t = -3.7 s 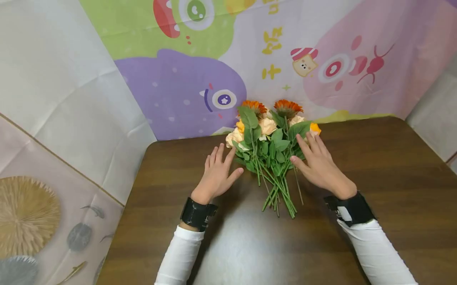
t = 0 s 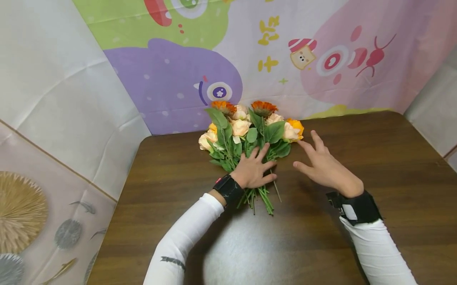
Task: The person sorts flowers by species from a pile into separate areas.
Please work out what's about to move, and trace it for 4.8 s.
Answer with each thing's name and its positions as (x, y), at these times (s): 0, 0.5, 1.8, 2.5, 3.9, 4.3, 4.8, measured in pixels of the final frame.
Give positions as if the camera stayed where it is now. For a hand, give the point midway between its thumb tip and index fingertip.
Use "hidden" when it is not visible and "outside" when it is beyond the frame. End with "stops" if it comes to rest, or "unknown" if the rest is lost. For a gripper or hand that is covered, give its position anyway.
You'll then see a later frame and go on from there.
pile of artificial flowers: (246, 148) hidden (250, 148) hidden (259, 148) (263, 148) (265, 147)

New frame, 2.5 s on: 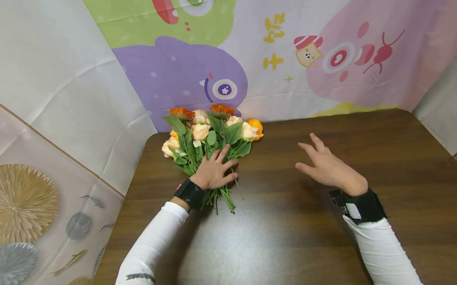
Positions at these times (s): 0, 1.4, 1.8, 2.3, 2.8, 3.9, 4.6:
right hand: (292, 154) (319, 156) (329, 157) (334, 157) (334, 157) (329, 159) unknown

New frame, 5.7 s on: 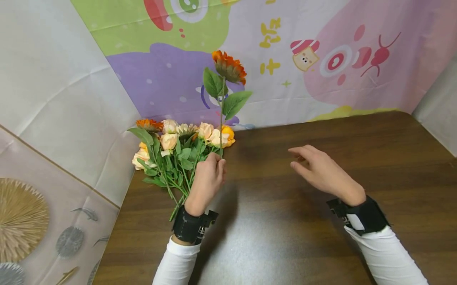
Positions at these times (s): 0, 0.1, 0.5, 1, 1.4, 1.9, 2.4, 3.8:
orange sunflower: (223, 100) (224, 100) (249, 108) (267, 115) (275, 121) (300, 105) (337, 94) (390, 136)
left hand: (222, 160) (226, 161) (247, 171) (260, 180) (268, 185) (265, 179) (260, 177) (264, 180)
right hand: (285, 158) (284, 158) (272, 163) (266, 169) (265, 169) (288, 153) (324, 142) (393, 165)

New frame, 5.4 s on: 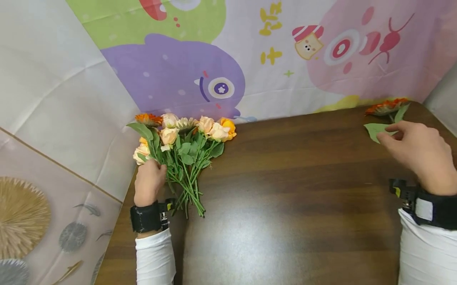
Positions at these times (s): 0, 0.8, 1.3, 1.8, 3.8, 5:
orange sunflower: (151, 140) (150, 135) (141, 116) (211, 98) hidden (415, 73)
left hand: (166, 168) (168, 171) (168, 160) (230, 162) (268, 191) (269, 191)
right hand: (374, 133) (342, 139) (324, 144) (281, 160) unknown

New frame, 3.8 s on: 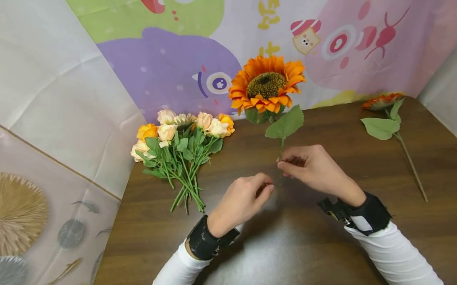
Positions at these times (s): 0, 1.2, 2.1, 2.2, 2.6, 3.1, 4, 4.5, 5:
orange sunflower: hidden (411, 67) (381, 111) (379, 113) (375, 117) (370, 120) (375, 120) (369, 116) (369, 116)
left hand: (269, 184) (269, 185) (270, 187) (270, 187) (271, 188) (270, 188) (263, 183) (194, 164) (171, 173)

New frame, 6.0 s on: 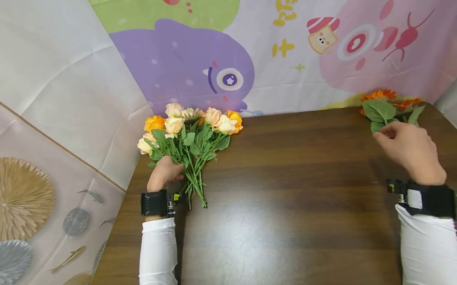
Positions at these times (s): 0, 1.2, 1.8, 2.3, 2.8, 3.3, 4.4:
peach rose: (176, 145) (176, 145) (175, 145) (176, 137) (183, 121) (225, 125) (292, 123)
left hand: (181, 169) (184, 168) (191, 169) (183, 164) (189, 152) (230, 155) (250, 164)
right hand: (368, 134) (357, 136) (353, 139) (351, 140) (337, 138) (274, 168) (286, 164)

